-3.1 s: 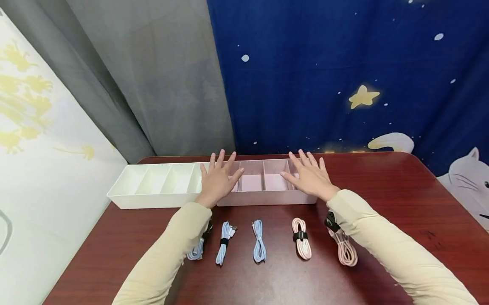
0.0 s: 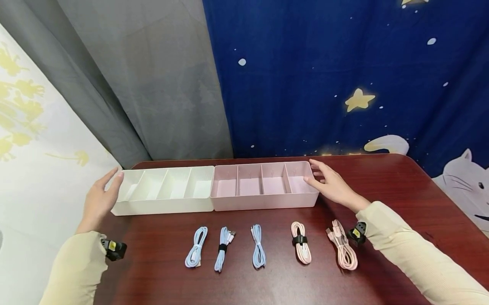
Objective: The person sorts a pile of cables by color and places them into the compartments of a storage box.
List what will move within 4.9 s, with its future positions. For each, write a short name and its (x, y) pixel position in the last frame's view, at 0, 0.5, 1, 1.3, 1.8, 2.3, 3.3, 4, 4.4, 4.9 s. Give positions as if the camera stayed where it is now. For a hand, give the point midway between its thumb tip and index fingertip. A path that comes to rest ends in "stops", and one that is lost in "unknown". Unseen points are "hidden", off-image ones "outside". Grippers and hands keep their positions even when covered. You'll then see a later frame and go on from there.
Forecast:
left hand: (110, 171) (106, 176) (105, 180) (106, 182) (99, 187) (100, 189) (100, 193) stops
right hand: (304, 169) (307, 173) (308, 175) (309, 177) (309, 178) stops

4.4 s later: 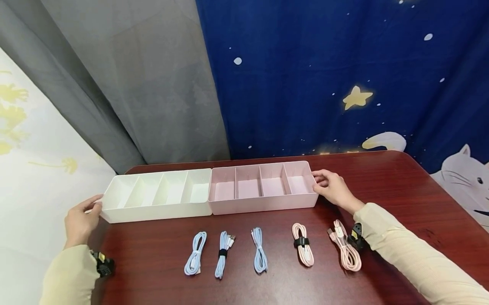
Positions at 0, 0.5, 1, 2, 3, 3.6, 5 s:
white four-compartment storage box: (157, 195) (158, 195) (163, 195) (182, 194) (198, 193) (205, 193) (222, 193)
pink four-compartment storage box: (263, 187) (263, 187) (268, 187) (286, 188) (302, 188) (309, 188) (327, 188)
left hand: (93, 200) (93, 200) (99, 200) (119, 197) (136, 196) (143, 195) (161, 195)
right hand: (310, 180) (310, 181) (316, 181) (335, 181) (352, 182) (357, 182) (375, 184)

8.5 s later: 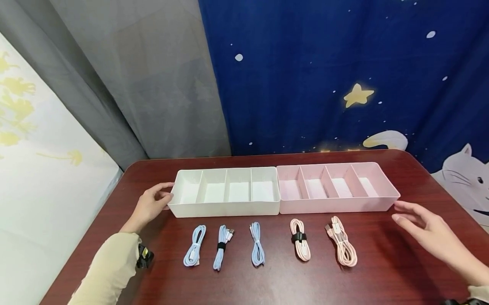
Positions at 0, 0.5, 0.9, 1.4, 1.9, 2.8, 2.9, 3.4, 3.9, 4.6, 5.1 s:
right hand: (390, 211) (366, 224) (355, 229) (347, 231) (342, 231) (339, 230) (338, 230) (336, 231) (335, 231) (337, 232) (340, 231)

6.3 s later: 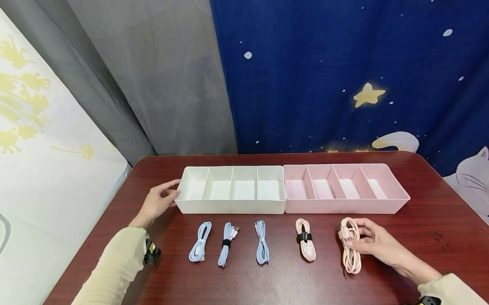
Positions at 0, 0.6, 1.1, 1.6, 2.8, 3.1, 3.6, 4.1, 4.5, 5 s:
large coiled pink cable without black strap: (351, 245) (350, 245) (352, 243) (354, 236) (347, 213) (345, 207) (338, 200) (333, 191) (328, 188) (324, 185)
right hand: (345, 234) (344, 235) (345, 232) (347, 225) (341, 201) (337, 194) (330, 188) (325, 181) (321, 178) (317, 175)

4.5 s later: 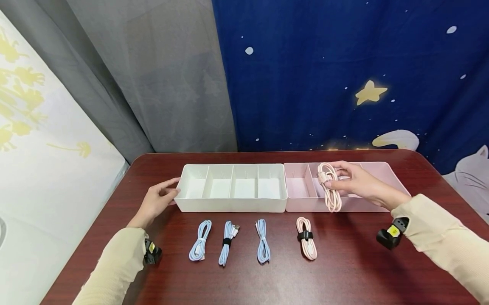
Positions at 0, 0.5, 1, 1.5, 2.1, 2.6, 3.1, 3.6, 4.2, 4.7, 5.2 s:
large coiled pink cable without black strap: (330, 186) (326, 183) (325, 177) (327, 173) (324, 177) (323, 178) (321, 180) stops
right hand: (323, 177) (318, 174) (319, 168) (320, 164) (318, 167) (316, 171) stops

